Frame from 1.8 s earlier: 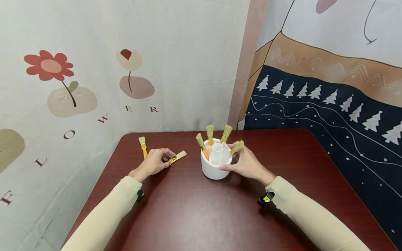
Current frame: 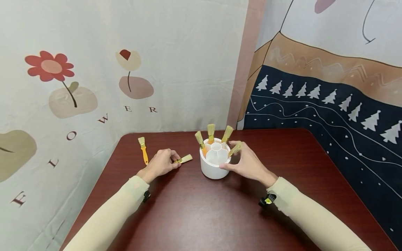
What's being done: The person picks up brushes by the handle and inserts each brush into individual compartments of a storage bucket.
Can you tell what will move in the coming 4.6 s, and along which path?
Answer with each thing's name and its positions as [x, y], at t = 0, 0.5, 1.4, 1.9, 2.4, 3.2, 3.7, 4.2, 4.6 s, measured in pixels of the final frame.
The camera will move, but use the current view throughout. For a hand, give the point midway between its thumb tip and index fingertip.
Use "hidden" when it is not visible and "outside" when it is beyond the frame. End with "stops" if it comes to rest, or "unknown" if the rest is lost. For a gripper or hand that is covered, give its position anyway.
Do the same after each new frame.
small brush with yellow-orange handle: [178, 162] [179, 161] [177, 149] [178, 146] [182, 144] [189, 141] [194, 140] [200, 142] [203, 146]
left hand: [174, 163] [174, 162] [170, 152] [172, 148] [177, 145] [182, 139] [187, 137] [193, 141] [196, 145]

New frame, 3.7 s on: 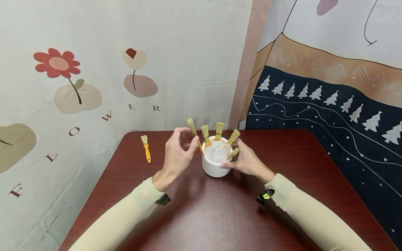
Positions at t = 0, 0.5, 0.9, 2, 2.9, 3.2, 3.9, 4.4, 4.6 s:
small brush with yellow-orange handle: [197, 138] [202, 140] [205, 143] [204, 149] [205, 146] stops
small brush with yellow-orange handle: [146, 149] [146, 149] [146, 149] [146, 149] [146, 149] [146, 149] [147, 148] [152, 146] [158, 147]
left hand: [189, 135] [195, 139] [198, 143] [197, 150] [185, 149] [175, 149] [148, 149] [150, 153] [153, 154]

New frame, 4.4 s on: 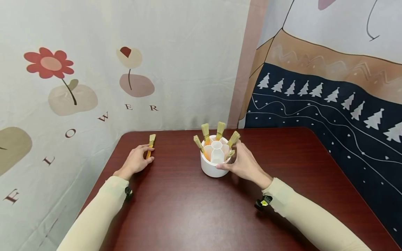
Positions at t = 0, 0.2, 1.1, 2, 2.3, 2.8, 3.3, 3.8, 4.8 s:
small brush with yellow-orange handle: [150, 147] [156, 148] [173, 153] [173, 154] [173, 154] [173, 150] [174, 146] [177, 142] [183, 140]
left hand: [148, 154] [151, 155] [165, 154] [167, 155] [167, 154] [167, 151] [168, 146] [172, 143] [176, 137]

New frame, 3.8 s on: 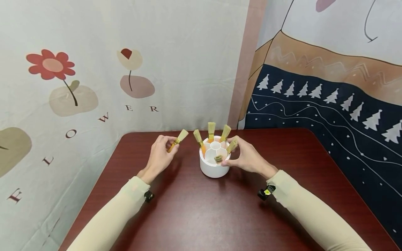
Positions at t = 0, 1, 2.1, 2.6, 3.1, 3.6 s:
small brush with yellow-orange handle: [177, 142] [182, 141] [191, 141] [198, 146] [201, 149] [202, 152]
left hand: [171, 143] [175, 137] [184, 139] [191, 146] [195, 150] [197, 154]

